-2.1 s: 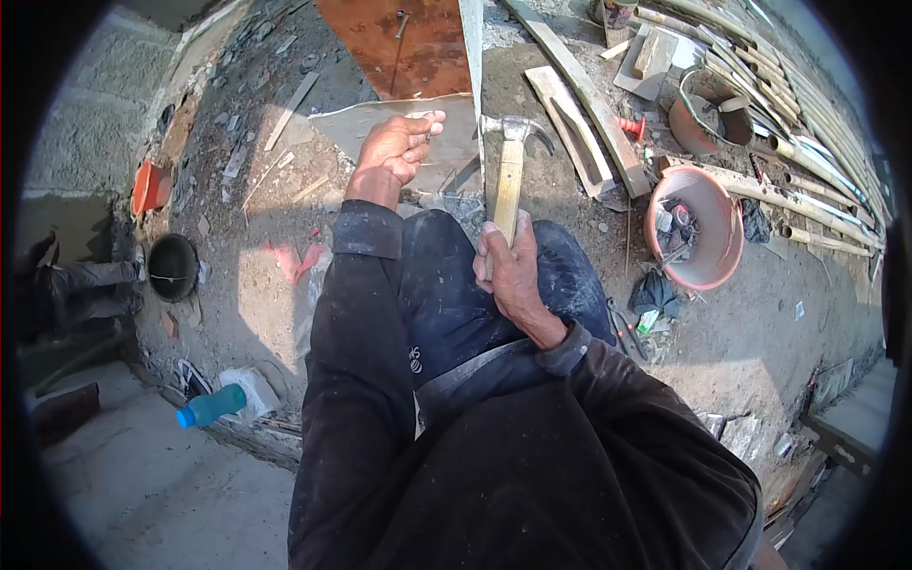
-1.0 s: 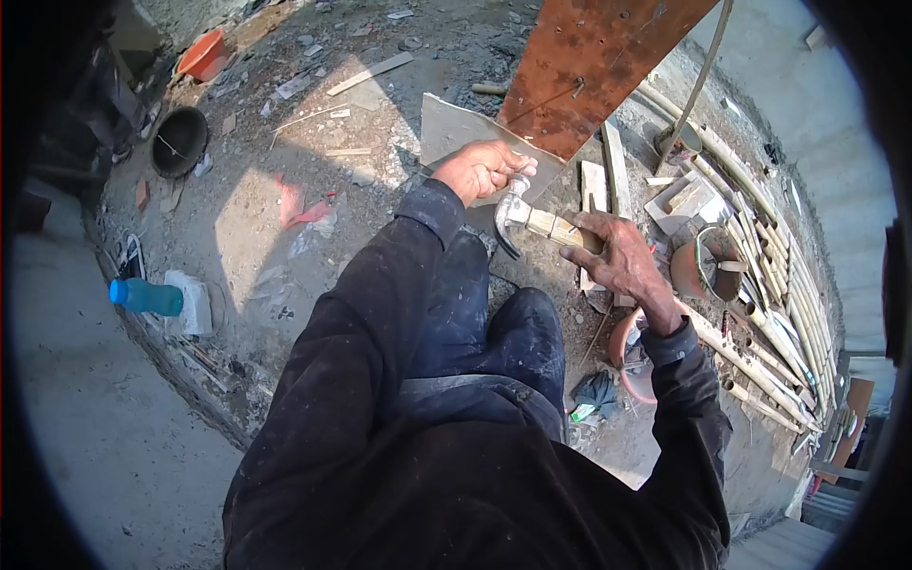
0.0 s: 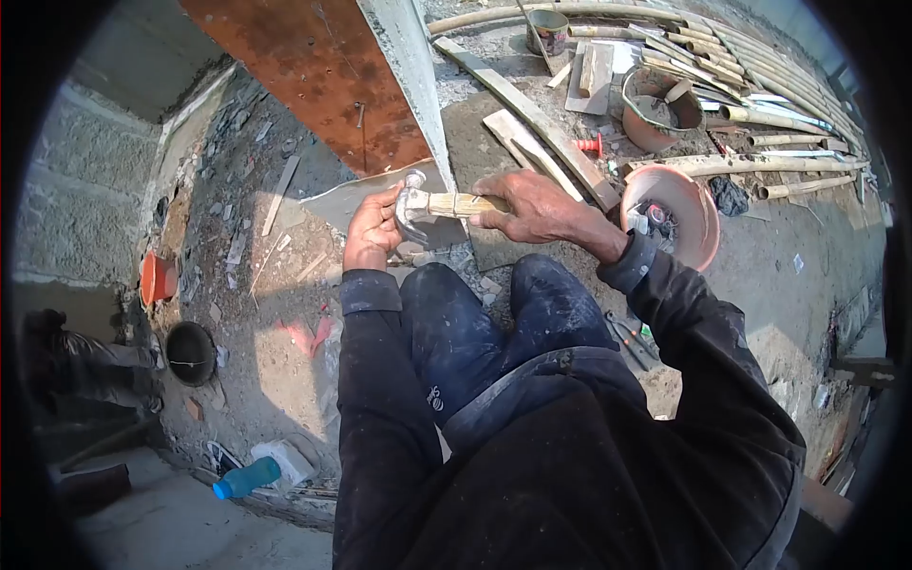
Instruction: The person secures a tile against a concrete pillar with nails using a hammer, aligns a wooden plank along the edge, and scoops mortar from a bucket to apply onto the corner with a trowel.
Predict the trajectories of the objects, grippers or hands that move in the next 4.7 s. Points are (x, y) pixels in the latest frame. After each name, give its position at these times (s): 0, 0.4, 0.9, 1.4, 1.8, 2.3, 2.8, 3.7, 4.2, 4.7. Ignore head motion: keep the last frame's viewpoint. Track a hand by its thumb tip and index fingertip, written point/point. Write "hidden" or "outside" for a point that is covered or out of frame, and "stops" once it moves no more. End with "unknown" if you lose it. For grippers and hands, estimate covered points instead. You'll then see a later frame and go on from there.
claw hammer with wooden handle: (452, 205) (457, 198) (439, 207) (441, 218) (426, 240) (436, 287) (432, 212) (432, 241) (436, 254) (443, 204)
left hand: (399, 181)/(404, 180) (394, 187)/(404, 183) (379, 171)/(403, 186) (387, 172)/(408, 190) (379, 174)/(405, 188) (377, 173)/(401, 188) (382, 176)/(402, 195) (366, 176)/(397, 197) stops
right hand: (478, 222)/(483, 192) (474, 216)/(474, 194) (472, 219)/(475, 191) (479, 223)/(479, 197) (474, 241)/(462, 215) (481, 280)/(462, 257) (478, 216)/(480, 202) (476, 249)/(468, 223) (475, 253)/(459, 231) (478, 206)/(480, 187)

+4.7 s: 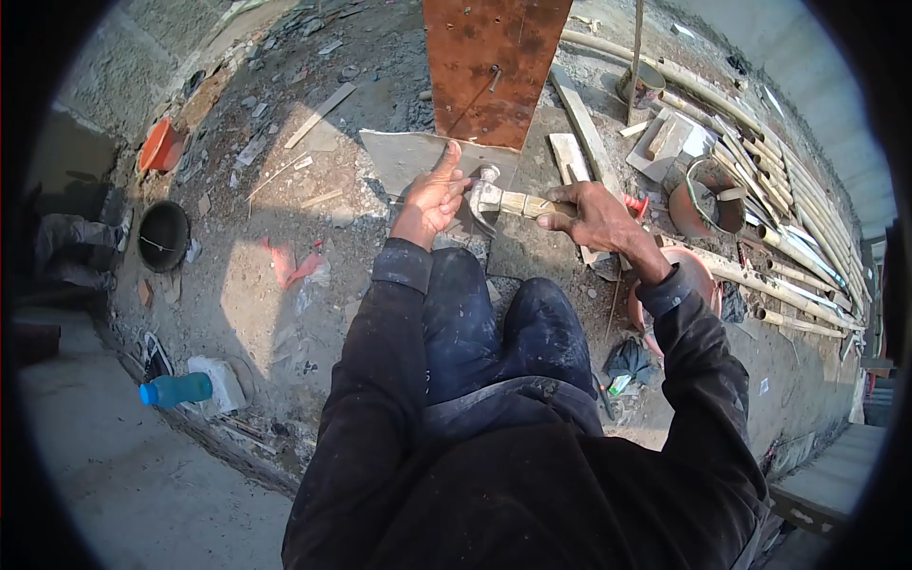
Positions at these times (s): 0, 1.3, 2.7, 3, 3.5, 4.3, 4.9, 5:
claw hammer with wooden handle: (524, 205) (631, 369) hidden hidden hidden hidden hidden hidden
long wooden plank: (586, 134) (609, 152) (558, 217) (555, 176) (522, 152) (524, 150) (522, 160) (521, 161)
left hand: (449, 139)/(460, 171) (468, 266)/(492, 276) (561, 338)/(543, 326) (484, 338)/(483, 329) (364, 378)/(366, 376) (421, 190)/(444, 225) (421, 188)/(458, 212) (422, 189)/(457, 212)
right hand: (547, 221)/(552, 204) (619, 253)/(633, 233) (555, 212)/(550, 213) (558, 188)/(558, 177) (515, 175)/(527, 162) stops

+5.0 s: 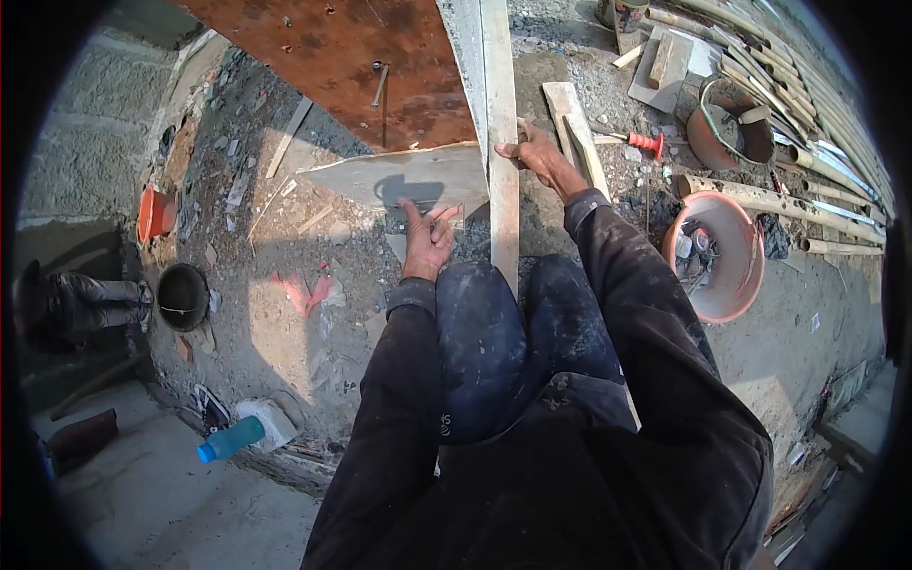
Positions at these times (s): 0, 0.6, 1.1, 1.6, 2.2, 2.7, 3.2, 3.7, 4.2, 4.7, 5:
long wooden plank: (502, 131) (503, 111) (510, 128) (517, 123) (513, 130) (509, 132) (507, 124) (505, 105) (503, 122) (508, 124) (512, 177)
left hand: (397, 197)/(447, 205) (395, 200)/(448, 210) (435, 217)/(437, 222) (430, 226)/(430, 228) (434, 205)/(432, 211) (471, 211)/(466, 210) (460, 220)/(447, 215) (419, 198)/(396, 209) (426, 180)/(427, 194) stops
right hand: (496, 146)/(506, 124) (497, 143)/(509, 120) (500, 146)/(509, 123) (504, 143)/(516, 121) (501, 142)/(512, 123) (498, 141)/(504, 121) (497, 141)/(509, 119) (498, 139)/(505, 117) (495, 139)/(498, 123) (502, 141)/(506, 125) (531, 176)/(535, 154)

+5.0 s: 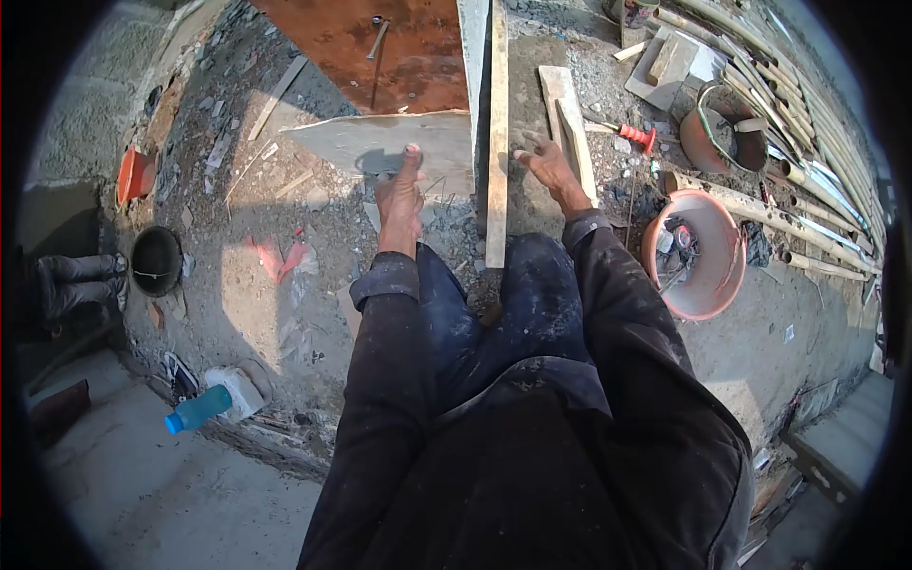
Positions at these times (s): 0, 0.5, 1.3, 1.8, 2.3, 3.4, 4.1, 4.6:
claw hammer with wooden handle: hidden (609, 332) (496, 265) (469, 261) (467, 258) (591, 269) stops
long wooden plank: (499, 128) (499, 128) (499, 128) (499, 128) (499, 128) (523, 117) (520, 87) (497, 89)
right hand: (518, 154)/(524, 133) (606, 345)/(621, 332) (513, 276)/(507, 254) (488, 266)/(487, 246) (490, 265)/(487, 243) (520, 189)/(508, 187) (503, 170)/(526, 145) (483, 163)/(509, 135)

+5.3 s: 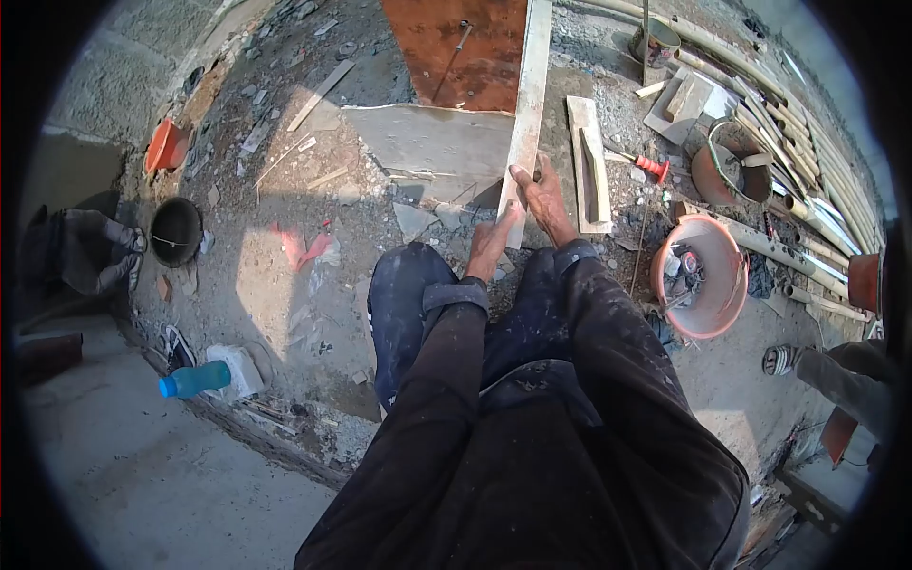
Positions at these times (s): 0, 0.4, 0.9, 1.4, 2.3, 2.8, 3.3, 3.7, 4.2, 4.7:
claw hammer with wooden handle: (602, 283) (602, 283) (602, 283) (602, 283) (602, 283) (599, 238) (602, 274) (525, 245) (514, 238) (518, 241)
long wooden plank: (529, 114) (533, 104) (537, 104) (525, 110) (522, 32) (526, 90) (521, 106) (523, 106) (521, 106) (527, 60)
left hand: (517, 204)/(520, 219) (523, 215)/(521, 225) (518, 228)/(493, 232) (434, 102)/(429, 96) (546, 122)/(540, 125) (546, 115)/(546, 109) (532, 120)/(541, 108) (532, 123)/(543, 108) (532, 129)/(542, 111) (549, 113)/(545, 112)
right hand: (514, 167)/(530, 151) (524, 148)/(539, 142) (535, 128)/(543, 114) (524, 152)/(537, 134) (522, 159)/(539, 137) (589, 233)/(598, 227) (604, 291)/(614, 282) (549, 259)/(543, 239) (533, 244)/(538, 243) (543, 256)/(543, 242)

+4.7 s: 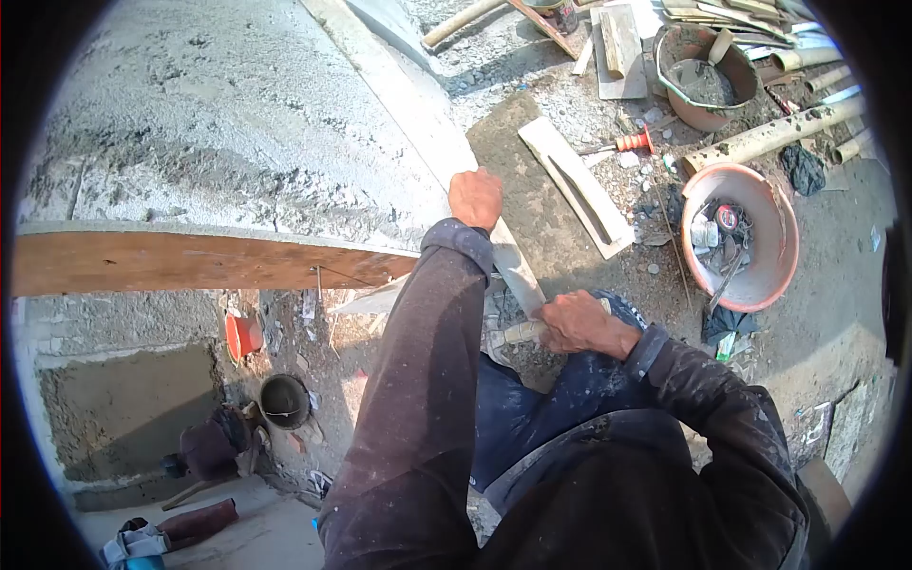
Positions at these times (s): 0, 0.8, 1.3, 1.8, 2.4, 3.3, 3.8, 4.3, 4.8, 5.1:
claw hammer with wooden handle: (526, 332) (538, 353) (567, 343) (552, 328) (554, 338) (407, 110) (443, 102) (583, 241) (526, 341) (506, 330)
long wooden plank: (442, 150) (428, 147) (438, 156) (456, 182) (437, 156) (420, 133) (448, 173) (462, 195) stops
left hand: (489, 190)/(487, 189) (488, 187)/(486, 187) (482, 187)/(480, 185) (481, 206)/(474, 183) (479, 184)/(478, 184) (483, 185)/(481, 186) (449, 137)/(443, 144) (441, 133)/(442, 133) (443, 130)/(442, 126) (442, 127)/(441, 124)
right hand: (550, 338)/(547, 322) (561, 359)/(555, 341) (580, 351)/(582, 349) (574, 331)/(568, 312) (573, 344)/(570, 323) (431, 101)/(431, 96) (437, 90)/(448, 107) (587, 246)/(580, 217) (558, 337)/(533, 332) (529, 331)/(506, 322)

